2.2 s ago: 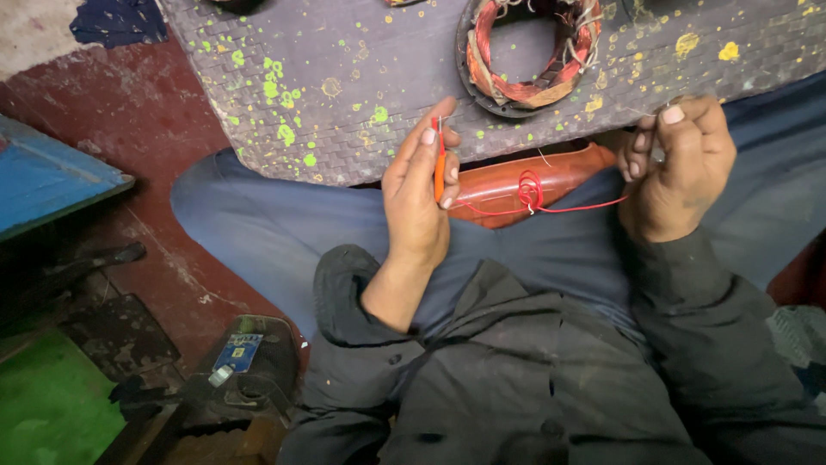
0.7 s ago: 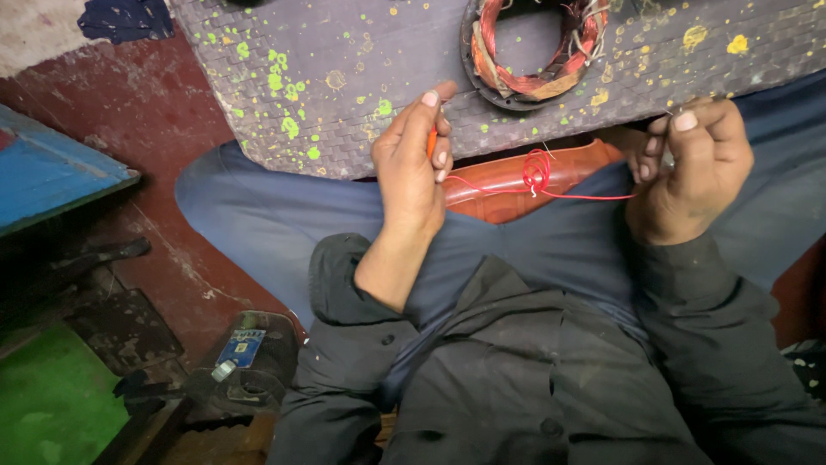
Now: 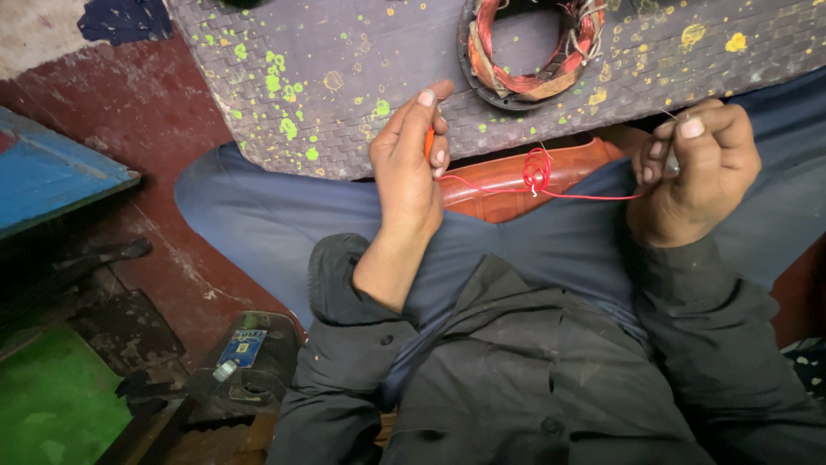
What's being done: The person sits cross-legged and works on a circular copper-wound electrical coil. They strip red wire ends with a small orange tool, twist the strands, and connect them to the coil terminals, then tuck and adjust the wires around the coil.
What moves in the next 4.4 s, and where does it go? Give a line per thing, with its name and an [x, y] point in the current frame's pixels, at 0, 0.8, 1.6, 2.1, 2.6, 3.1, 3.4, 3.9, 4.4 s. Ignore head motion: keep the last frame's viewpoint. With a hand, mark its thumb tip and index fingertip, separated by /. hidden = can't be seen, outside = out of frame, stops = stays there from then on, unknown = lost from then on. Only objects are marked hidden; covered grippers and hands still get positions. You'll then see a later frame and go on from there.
orange tester probe with red wire: [537, 173] [538, 177] [539, 176] [525, 197] [596, 188] [598, 178] [594, 174] [592, 173] [588, 170]
right hand: [696, 121]/[681, 144] [701, 129]/[684, 151] [717, 142]/[696, 161] [598, 194]/[603, 181] [642, 186]/[615, 173] [614, 180]/[598, 166] [611, 176]/[596, 162] [611, 167]/[601, 154] [608, 163]/[596, 153]

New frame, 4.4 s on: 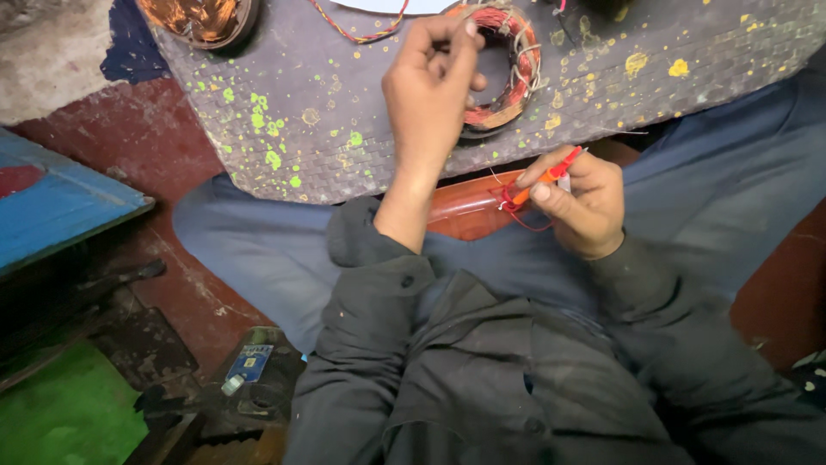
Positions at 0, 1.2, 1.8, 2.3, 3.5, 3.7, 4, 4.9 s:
orange tester probe with red wire: [524, 196] [521, 201] [525, 200] [525, 199] [492, 234] [485, 245] [467, 220] [473, 148]
left hand: [472, 32]/[467, 32] [398, 53]/[387, 57] [398, 141]/[390, 142] [385, 145]/[374, 149] [466, 236]/[453, 207] [472, 234]/[471, 221] [389, 183]/[400, 182] [411, 135]/[400, 115]
right hand: [540, 190]/[532, 181] [550, 185]/[536, 177] [562, 180]/[546, 175] [571, 176]/[552, 176] [499, 248]/[498, 242] [486, 257]/[483, 248] [540, 164]/[537, 161] [474, 34]/[481, 25]

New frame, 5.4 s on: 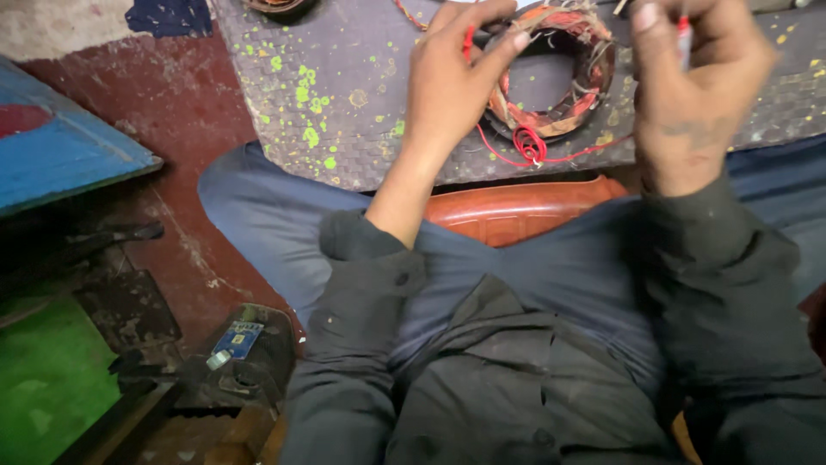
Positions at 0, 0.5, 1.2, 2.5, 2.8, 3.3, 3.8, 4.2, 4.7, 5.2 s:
copper-wound stator coil tied with string: [547, 75] [547, 75] [547, 75] [535, 70] [536, 70] [534, 64] [528, 63] [529, 62] [538, 57] [536, 61]
orange tester probe with red wire: [529, 145] [488, 164] [406, 49] [395, 39] stops
left hand: [515, 37]/[506, 6] [395, 76]/[395, 51] [353, 62]/[352, 38] [492, 41]/[491, 11] [486, 35]/[480, 23] [493, 23]/[481, 19] [496, 34]/outside [494, 7]/outside [493, 15]/outside [494, 14]/outside
right hand: [646, 28]/[640, 37] [518, 199]/[512, 179] [411, 201]/[386, 172] [567, 60]/[565, 22] [537, 63]/[546, 53] [562, 30]/outside [507, 10]/[519, 6] outside [495, 2]/outside [487, 17]/outside

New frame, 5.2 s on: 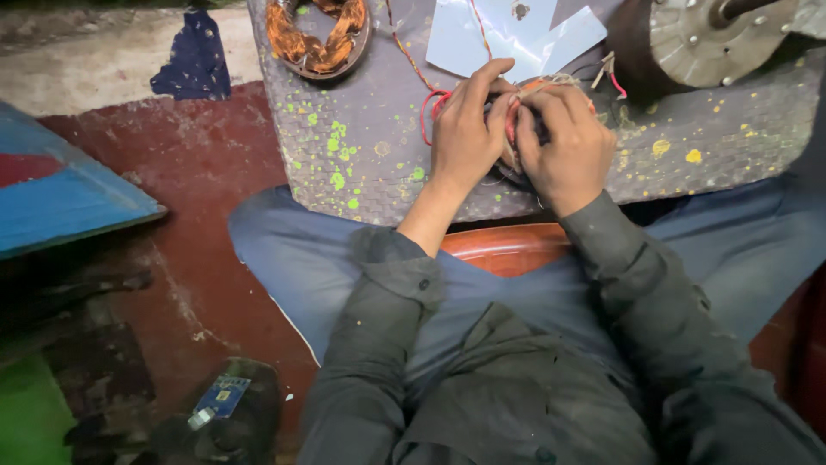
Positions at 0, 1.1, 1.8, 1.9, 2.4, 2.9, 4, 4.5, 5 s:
copper-wound stator coil tied with string: [537, 132] [537, 133] [544, 136] [542, 134] [540, 134] [536, 142] [546, 118] [561, 104] [551, 104]
left hand: [510, 96]/[505, 61] [502, 100]/[499, 59] [511, 108]/[512, 99] [516, 109]/[513, 102] [517, 124]/[515, 114] [504, 111]/[518, 95] [515, 164]/[504, 156] [514, 160]/[496, 144] [483, 142]/[475, 119]
right hand: [514, 98]/[521, 87] [525, 136]/[547, 112] [574, 111]/[576, 114] [566, 111]/[572, 110] [537, 118]/[535, 99] [555, 118]/[563, 107] [537, 83]/[503, 57] [585, 146]/[590, 131] [520, 113]/[529, 112]

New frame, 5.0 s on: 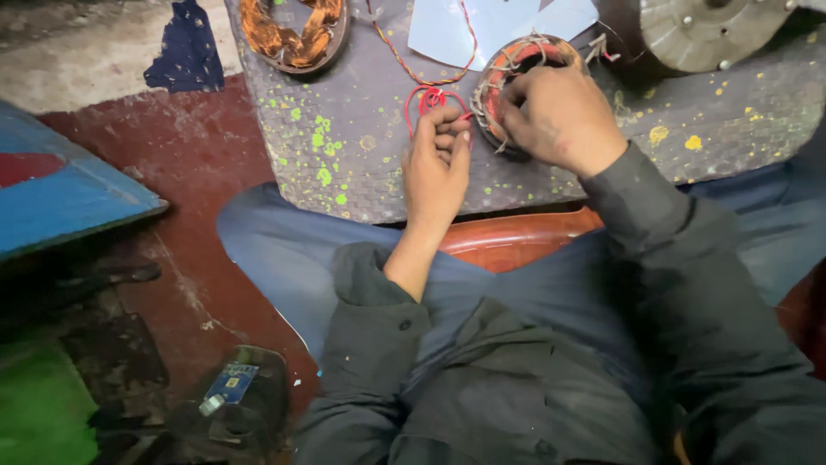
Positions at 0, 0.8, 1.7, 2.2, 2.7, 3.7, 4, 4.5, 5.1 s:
left hand: [464, 136]/[455, 112] [379, 91]/[385, 90] [480, 118]/[464, 93] [445, 131]/[449, 131] [480, 137]/[467, 115] [488, 135]/[477, 138] [445, 146]/[442, 158] [443, 105]/[444, 113] [446, 102]/[446, 110]
right hand: [499, 105]/[510, 103] [531, 78]/[539, 84] [532, 71]/[544, 77] [532, 67]/[543, 75] [477, 128]/[492, 115] [497, 138]/[512, 121] [505, 142]/[521, 136] [506, 141]/[520, 142] [521, 128]/[527, 128]

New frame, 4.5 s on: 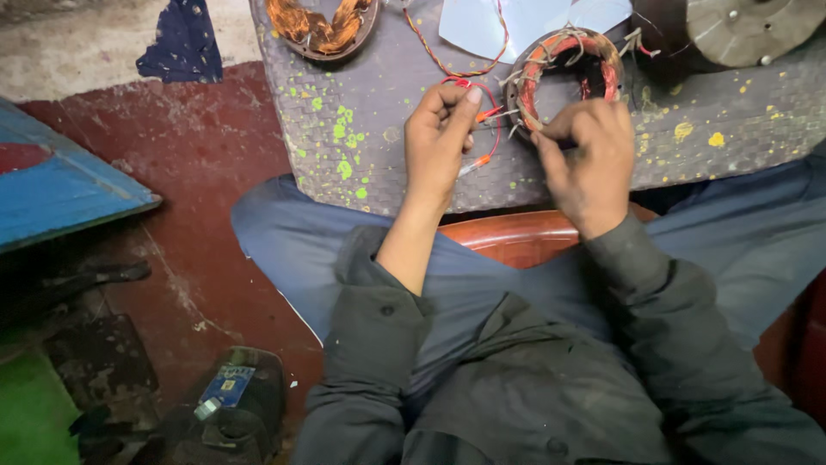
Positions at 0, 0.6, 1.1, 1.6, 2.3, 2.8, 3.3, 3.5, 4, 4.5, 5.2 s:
left hand: [472, 96]/[471, 105] [475, 93]/[472, 102] [502, 103]/[493, 104] [542, 140]/[528, 130] [546, 153]/[539, 127] [538, 170]/[528, 154] [533, 160]/[530, 156] [529, 168]/[523, 158] [449, 106]/[434, 91] [548, 150]/[545, 110] [547, 148]/[547, 141]
right hand: [536, 135]/[553, 136] [551, 121]/[557, 122] [541, 163]/[572, 129] [603, 128]/[612, 124] [572, 135]/[569, 127] [569, 137]/[576, 123] [572, 139]/[575, 124] [571, 141]/[575, 125] [551, 145]/[557, 127] [575, 185]/[584, 178] [607, 125]/[605, 101]

